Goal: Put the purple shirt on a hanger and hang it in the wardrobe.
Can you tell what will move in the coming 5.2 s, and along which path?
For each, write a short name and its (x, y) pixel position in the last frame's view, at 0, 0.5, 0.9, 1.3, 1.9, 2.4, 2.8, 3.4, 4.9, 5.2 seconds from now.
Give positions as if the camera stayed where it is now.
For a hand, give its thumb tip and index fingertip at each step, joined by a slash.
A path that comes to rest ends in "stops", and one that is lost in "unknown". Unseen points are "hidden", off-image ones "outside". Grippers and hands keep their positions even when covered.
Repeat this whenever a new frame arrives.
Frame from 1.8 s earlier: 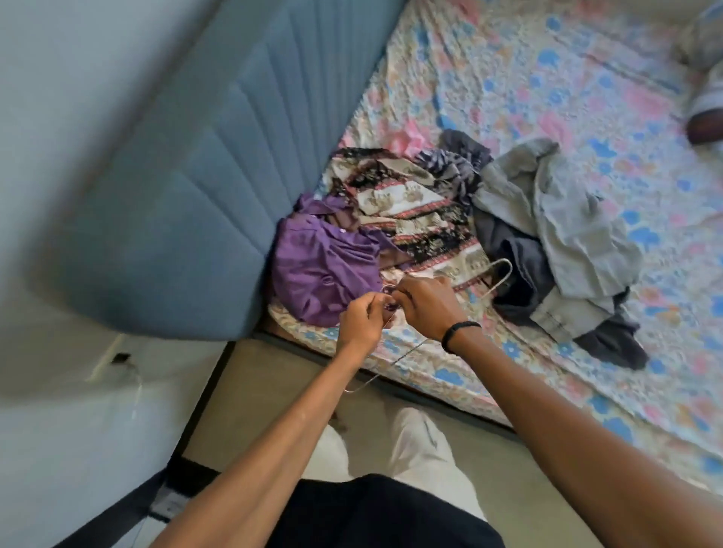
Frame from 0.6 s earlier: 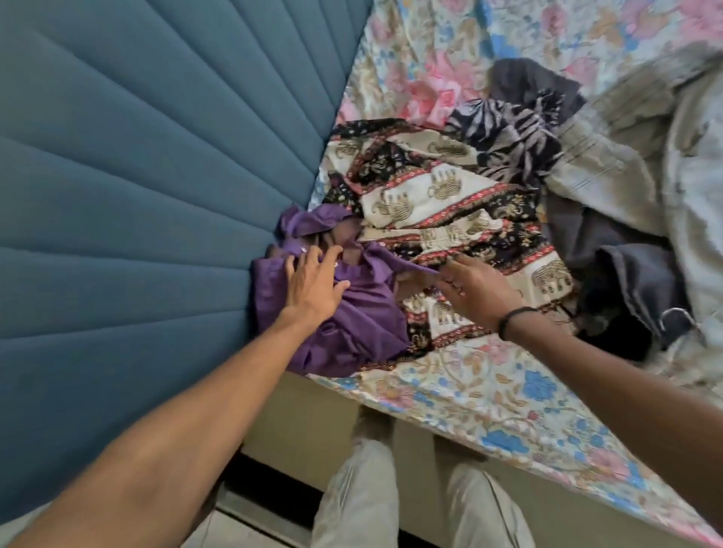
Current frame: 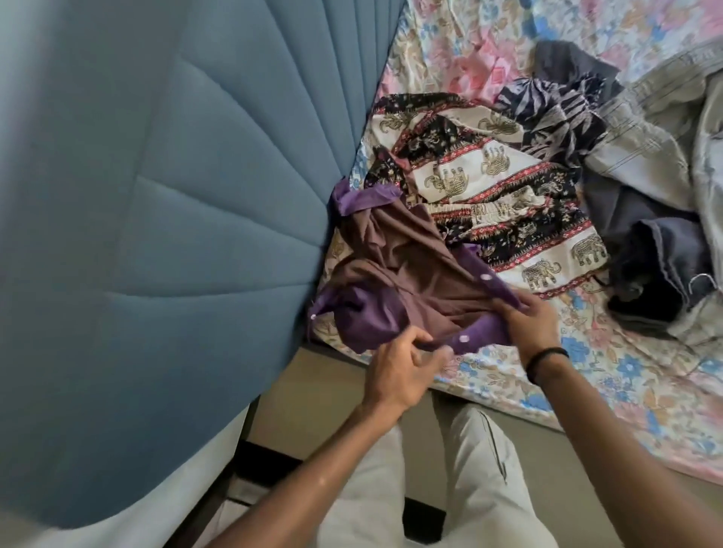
purple short-sleeved shirt: (401, 282) (446, 300) (424, 323) (388, 496) hidden hidden hidden outside (527, 297) (527, 297)
thin wire hanger: (712, 301) (712, 301) (712, 301) (712, 301) hidden hidden hidden hidden outside outside
left hand: (453, 349)/(430, 348) (322, 302)/(329, 321) (319, 336)/(338, 347) outside/(259, 537) unknown
right hand: (495, 307)/(495, 296) (439, 338)/(452, 312) (395, 422)/(391, 413) (298, 471)/(294, 432) unknown

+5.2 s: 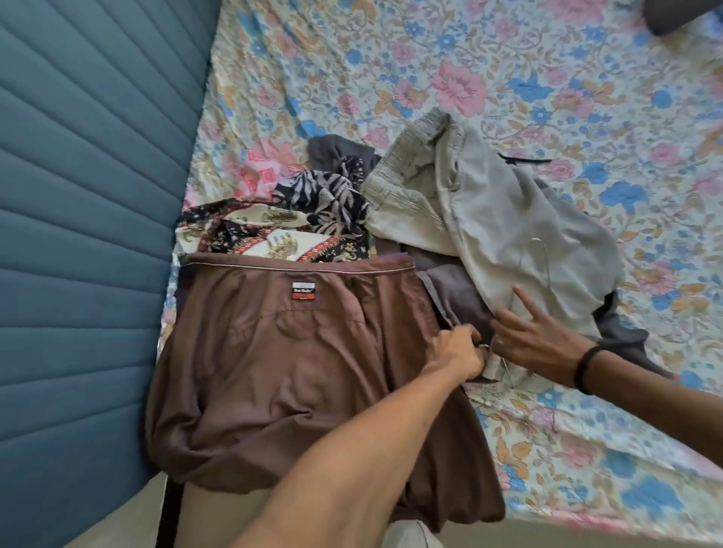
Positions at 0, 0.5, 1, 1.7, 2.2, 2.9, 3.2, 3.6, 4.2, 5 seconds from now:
purple short-sleeved shirt: (311, 379) (311, 379) (311, 388) (327, 401) (330, 384) (322, 401) (318, 408) (329, 407) (332, 398) (302, 402)
thin wire hanger: (529, 322) (467, 288) (323, 290) (334, 296) (318, 306) (318, 306) (318, 306) (318, 306) (311, 314) (278, 313)
left hand: (485, 349)/(481, 335) (394, 302)/(404, 305) (205, 280)/(191, 271) (305, 321)/(288, 298) (234, 386)/(213, 361) (199, 504)/(186, 486) (303, 547)/(290, 530) (300, 384)/(302, 371) (349, 333)/(348, 300) (260, 359)/(269, 327)
right hand: (539, 343)/(511, 339) (425, 273)/(421, 280) (315, 265)/(312, 269) (319, 277)/(320, 279) (407, 326)/(421, 315) (431, 518)/(435, 473) outside (399, 371)/(404, 360) (403, 316)/(403, 319) (319, 346)/(345, 347)

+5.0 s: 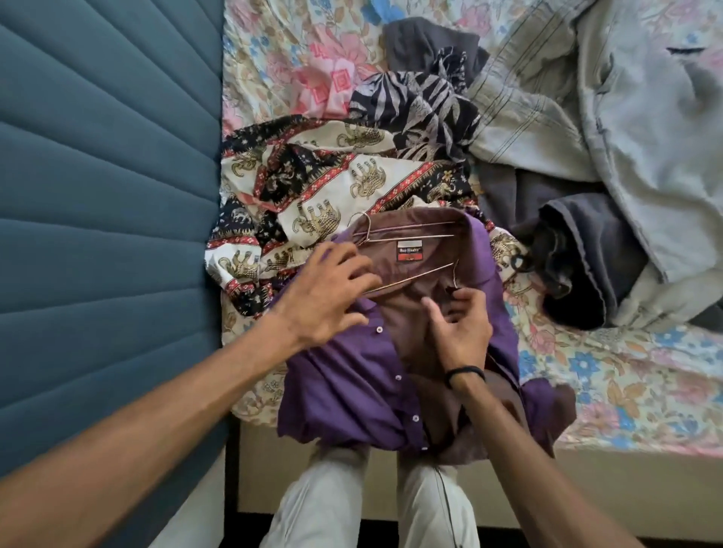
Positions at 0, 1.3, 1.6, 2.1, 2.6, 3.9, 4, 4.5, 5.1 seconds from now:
purple short-sleeved shirt: (395, 356) (410, 343) (407, 340) (409, 339) (412, 344) (420, 349) (426, 349) (434, 344) (419, 345)
thin wire hanger: (378, 262) (428, 232) (428, 227) (430, 242) stops
left hand: (366, 318)/(372, 280) (432, 268)/(424, 256) (422, 264)/(423, 258) (409, 245)/(412, 250) (448, 259)/(430, 237) (413, 263)/(413, 273) (412, 255)/(405, 268) (409, 247)/(396, 253) (418, 269)/(419, 270)
right hand: (424, 298)/(453, 298) (419, 280)/(420, 281) (417, 277)/(417, 277) (412, 266)/(415, 272) (420, 272)/(427, 280) (434, 265)/(425, 285) (430, 265)/(426, 282) (444, 265)/(448, 276) (424, 272)/(424, 276)

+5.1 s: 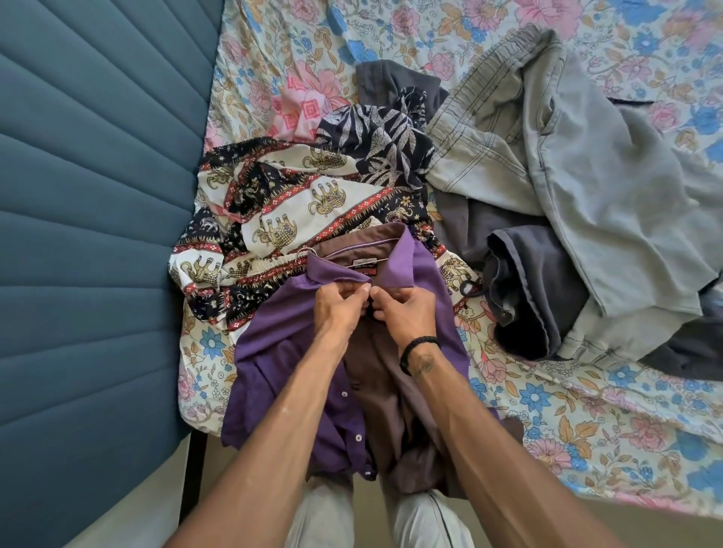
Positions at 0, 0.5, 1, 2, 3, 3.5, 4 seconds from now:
purple short-sleeved shirt: (361, 362) (357, 363) (355, 365) (354, 374) (355, 383) (346, 397) outside
thin wire hanger: (348, 258) (348, 258) (348, 258) (327, 263) (378, 273) (334, 260) outside
left hand: (369, 286)/(369, 288) (360, 286)/(361, 289) (370, 284)/(364, 280) (296, 313)/(277, 292) (258, 255)/(268, 250) (215, 312)/(188, 306) outside
right hand: (372, 289)/(371, 293) (373, 296)/(367, 295) (369, 285)/(370, 281) (359, 267)/(359, 264) (416, 282)/(426, 286) (418, 245)/(426, 239) outside/(476, 518)

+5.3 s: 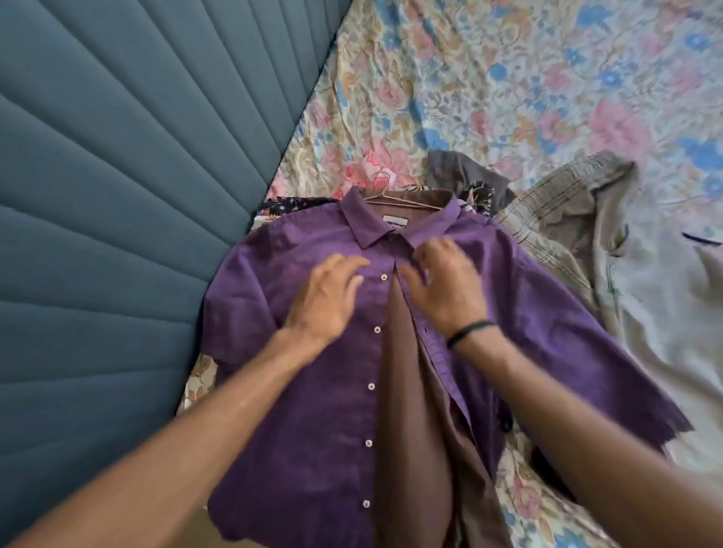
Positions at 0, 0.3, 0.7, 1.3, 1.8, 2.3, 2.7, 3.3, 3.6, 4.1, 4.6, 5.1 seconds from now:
purple short-sleeved shirt: (390, 373) (387, 369) (380, 358) (374, 358) (376, 360) (373, 360) (375, 359) (376, 363) (375, 369) (374, 375) (371, 374) (369, 369)
left hand: (354, 280)/(362, 267) (388, 282)/(385, 268) (383, 273)/(381, 273) (385, 280)/(386, 270) (381, 282)/(384, 276) (391, 268)/(387, 280) (380, 269)/(379, 267) (376, 333)/(377, 324) (378, 332)/(376, 331) (373, 334)/(378, 331) (381, 326)/(382, 330) (362, 326)/(364, 323)
right hand: (408, 265)/(423, 266) (404, 287)/(416, 277) (404, 303)/(412, 290) (406, 285)/(409, 291) (390, 286)/(389, 285) (388, 281)/(386, 288) (389, 282)/(384, 287) (396, 347)/(405, 337) (392, 341)/(392, 342) (386, 341)/(381, 341) (381, 334)/(382, 340) (390, 342)/(389, 339)

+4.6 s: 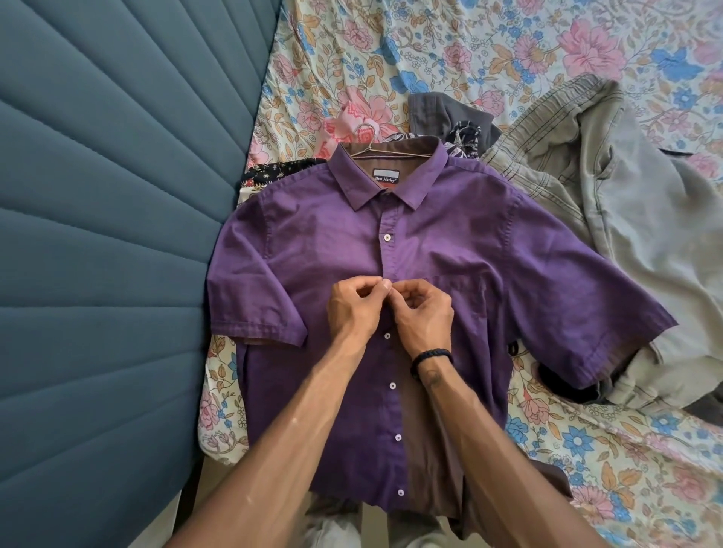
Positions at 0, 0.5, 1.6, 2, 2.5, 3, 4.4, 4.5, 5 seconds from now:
left hand: (391, 279)/(391, 283) (372, 282)/(373, 280) (391, 341)/(391, 338) (389, 345)/(389, 339) (380, 345)/(388, 339) (386, 339)/(387, 341) (388, 400)/(389, 393) (384, 398)/(385, 390) (386, 394)/(387, 389)
right hand: (392, 287)/(393, 292) (400, 293)/(400, 290) (406, 342)/(405, 343) (396, 348)/(396, 345) (399, 346)/(392, 352) (394, 353)/(394, 356) outside (415, 485)/(414, 478) (403, 399)/(402, 397)

